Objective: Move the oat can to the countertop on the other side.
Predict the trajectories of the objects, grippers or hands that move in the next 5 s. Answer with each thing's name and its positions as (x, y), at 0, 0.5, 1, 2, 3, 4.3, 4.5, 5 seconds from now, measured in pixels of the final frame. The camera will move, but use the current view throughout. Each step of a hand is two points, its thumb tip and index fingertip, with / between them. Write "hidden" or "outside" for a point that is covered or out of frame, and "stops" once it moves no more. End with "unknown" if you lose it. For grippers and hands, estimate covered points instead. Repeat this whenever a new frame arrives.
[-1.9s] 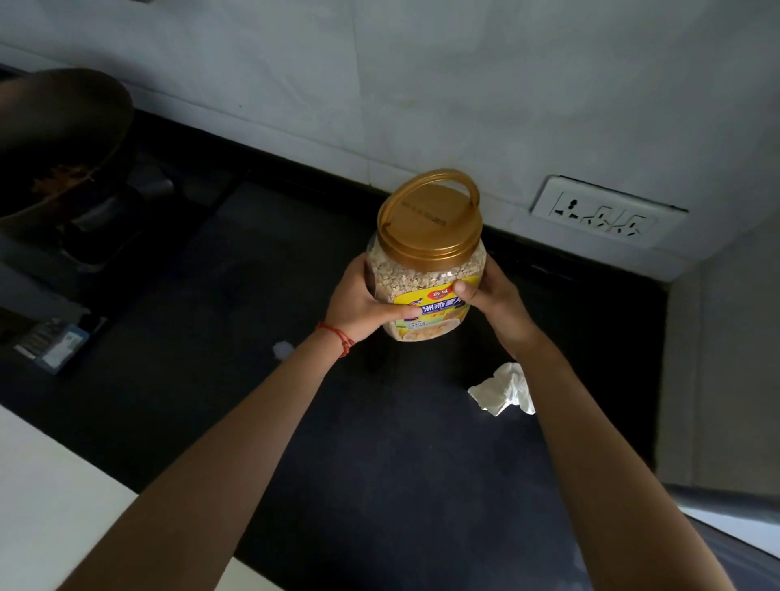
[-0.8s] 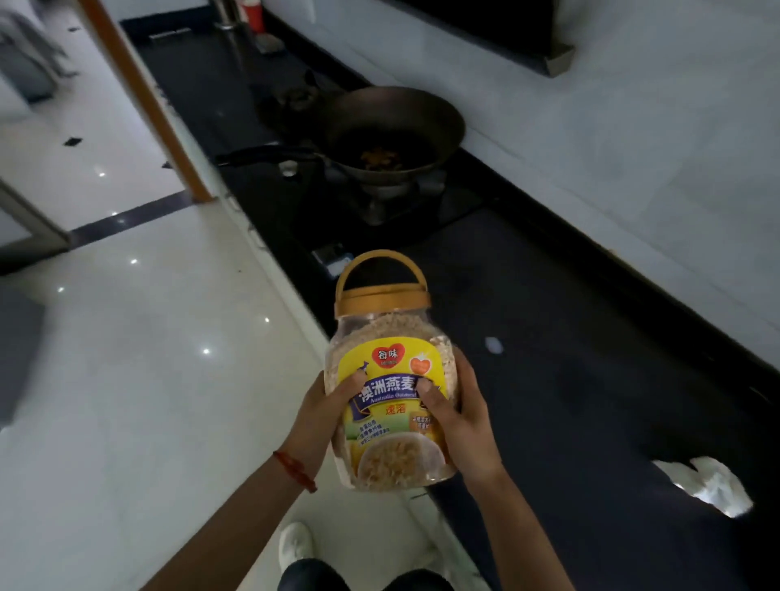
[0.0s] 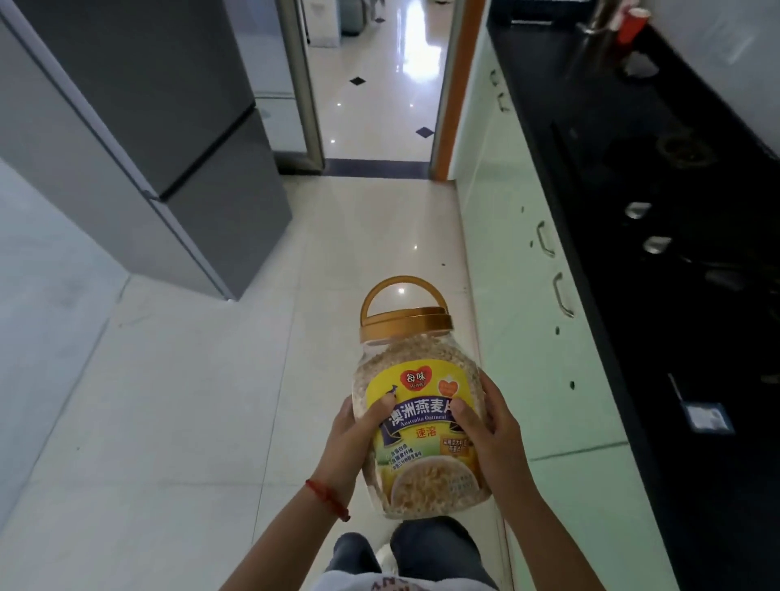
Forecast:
oat jar with gold lid and yellow label: (417, 412) (358, 178) (307, 86) outside outside outside outside outside
left hand: (403, 406)/(395, 391) (347, 178)/(348, 207) (302, 87)/(307, 122) outside/(381, 25) outside/(502, 16) outside (576, 12)/outside (597, 9)/(606, 8)
right hand: (460, 408)/(458, 369) (381, 168)/(387, 178) (324, 77)/(337, 102) outside/(407, 15) outside/(522, 4) (570, 13)/(606, 13) (583, 14)/(616, 6) (602, 16)/(625, 14)

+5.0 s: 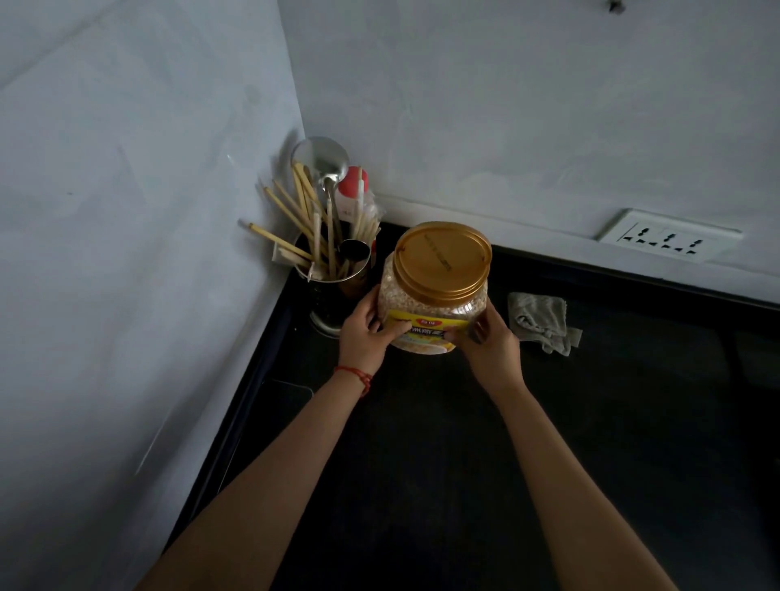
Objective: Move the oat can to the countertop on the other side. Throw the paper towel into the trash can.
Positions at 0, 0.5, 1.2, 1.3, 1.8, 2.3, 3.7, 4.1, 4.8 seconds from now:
oat jar with gold lid and yellow label: (434, 290) (432, 286) (436, 308) (436, 308) hidden hidden hidden hidden hidden
left hand: (409, 325)/(386, 288) (402, 319)/(381, 297) outside outside outside outside outside outside outside
right hand: (445, 334)/(467, 291) (454, 339)/(466, 311) outside outside outside outside outside outside outside

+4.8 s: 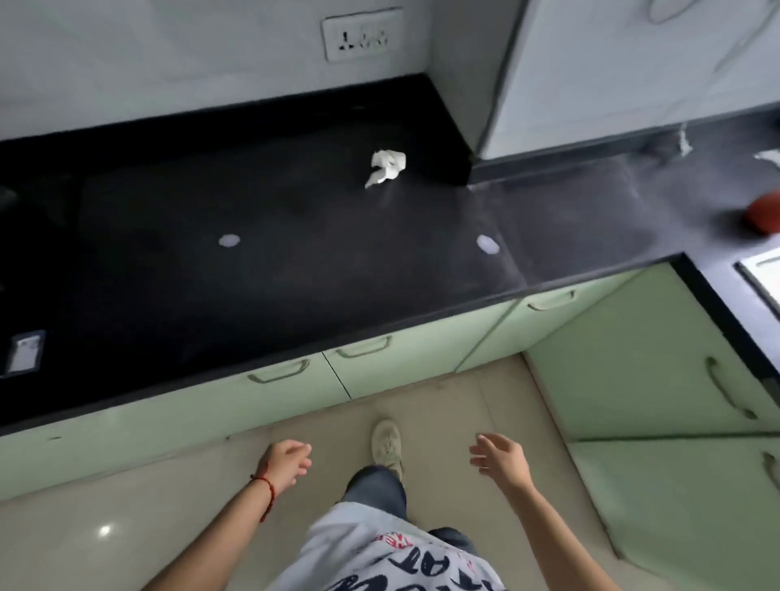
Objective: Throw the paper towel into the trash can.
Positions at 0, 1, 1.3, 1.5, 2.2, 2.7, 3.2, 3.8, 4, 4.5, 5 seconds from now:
crumpled white paper towel: (386, 166) (384, 165) (385, 195) (397, 202) (514, 332) outside outside outside outside outside outside
left hand: (309, 446)/(311, 453) (360, 274)/(342, 267) (358, 274)/(340, 263) (359, 274)/(340, 266) (390, 294)/(379, 282) (511, 423)/(504, 414) outside outside outside outside outside
right hand: (478, 439)/(471, 438) (384, 158)/(387, 139) (388, 176)/(385, 172) (402, 180)/(395, 174) (524, 320)/(523, 310) outside outside outside outside outside outside

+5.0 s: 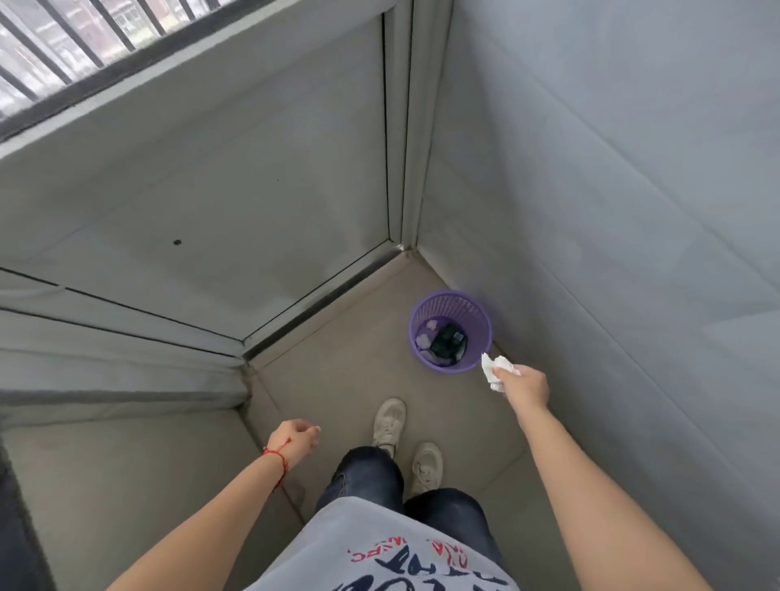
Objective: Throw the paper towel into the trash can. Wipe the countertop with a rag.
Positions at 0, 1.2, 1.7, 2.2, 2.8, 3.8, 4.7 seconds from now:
crumpled white paper towel: (497, 370) (446, 332) hidden hidden hidden hidden hidden
left hand: (317, 427)/(319, 439) (339, 421)/(347, 425) outside outside outside outside outside
right hand: (493, 370)/(490, 372) (502, 364)/(504, 366) (446, 404)/(447, 396) outside outside outside unknown

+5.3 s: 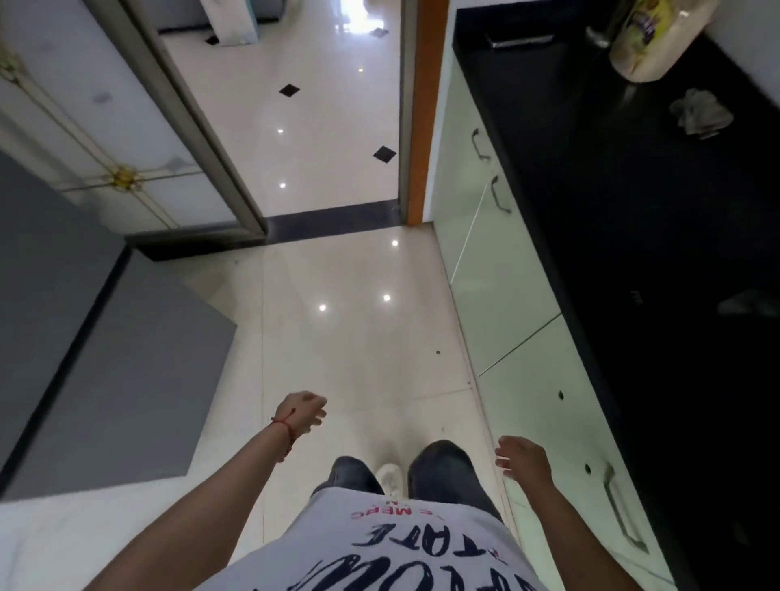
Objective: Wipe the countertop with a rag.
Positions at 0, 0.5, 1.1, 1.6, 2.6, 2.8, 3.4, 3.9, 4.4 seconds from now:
gray cloth rag: (701, 113) (701, 113) (701, 113) (701, 113) (699, 106) (680, 109) (577, 233) (308, 373) (200, 454)
left hand: (324, 399)/(327, 404) (389, 264)/(389, 270) (522, 100)/(515, 119) (549, 122)/(550, 121) (546, 128)/(554, 117) (545, 127)/(551, 120) (556, 161)/(569, 161) (451, 327)/(454, 334) (414, 422)/(405, 416)
right hand: (499, 444)/(495, 443) (505, 253)/(501, 250) (592, 173)/(593, 162) (648, 122)/(655, 128) (686, 110)/(703, 103) (673, 113)/(693, 106) (565, 229)/(579, 228) (302, 372)/(305, 364) (194, 456)/(201, 455)

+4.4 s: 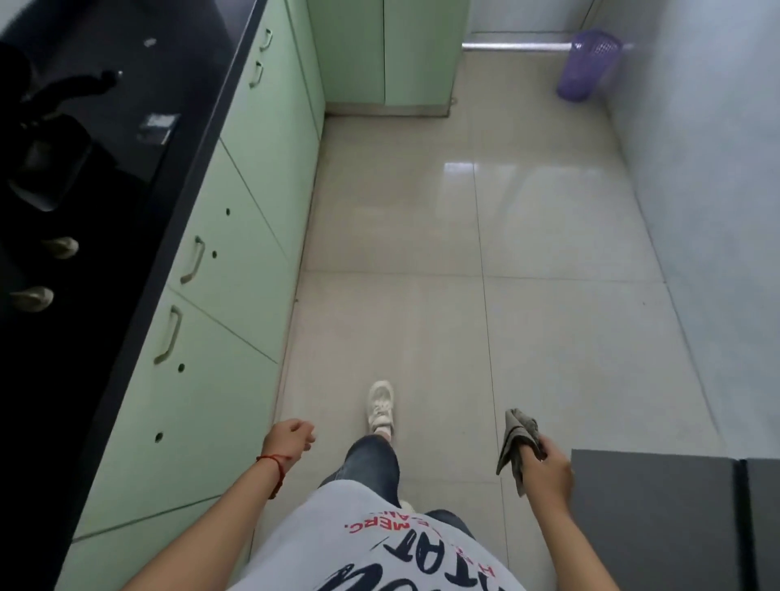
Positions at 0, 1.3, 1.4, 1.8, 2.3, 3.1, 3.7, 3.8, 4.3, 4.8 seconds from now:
gray cloth rag: (520, 444) (487, 91) (475, 76) (450, 29) outside outside outside outside outside outside
left hand: (310, 430)/(315, 438) (359, 140)/(363, 141) (355, 132)/(359, 132) (340, 44)/(345, 41) (313, 11)/(319, 9) outside outside stops
right hand: (525, 442)/(519, 442) (489, 86)/(488, 90) (479, 75)/(477, 74) (452, 26)/(451, 28) outside outside outside outside outside outside

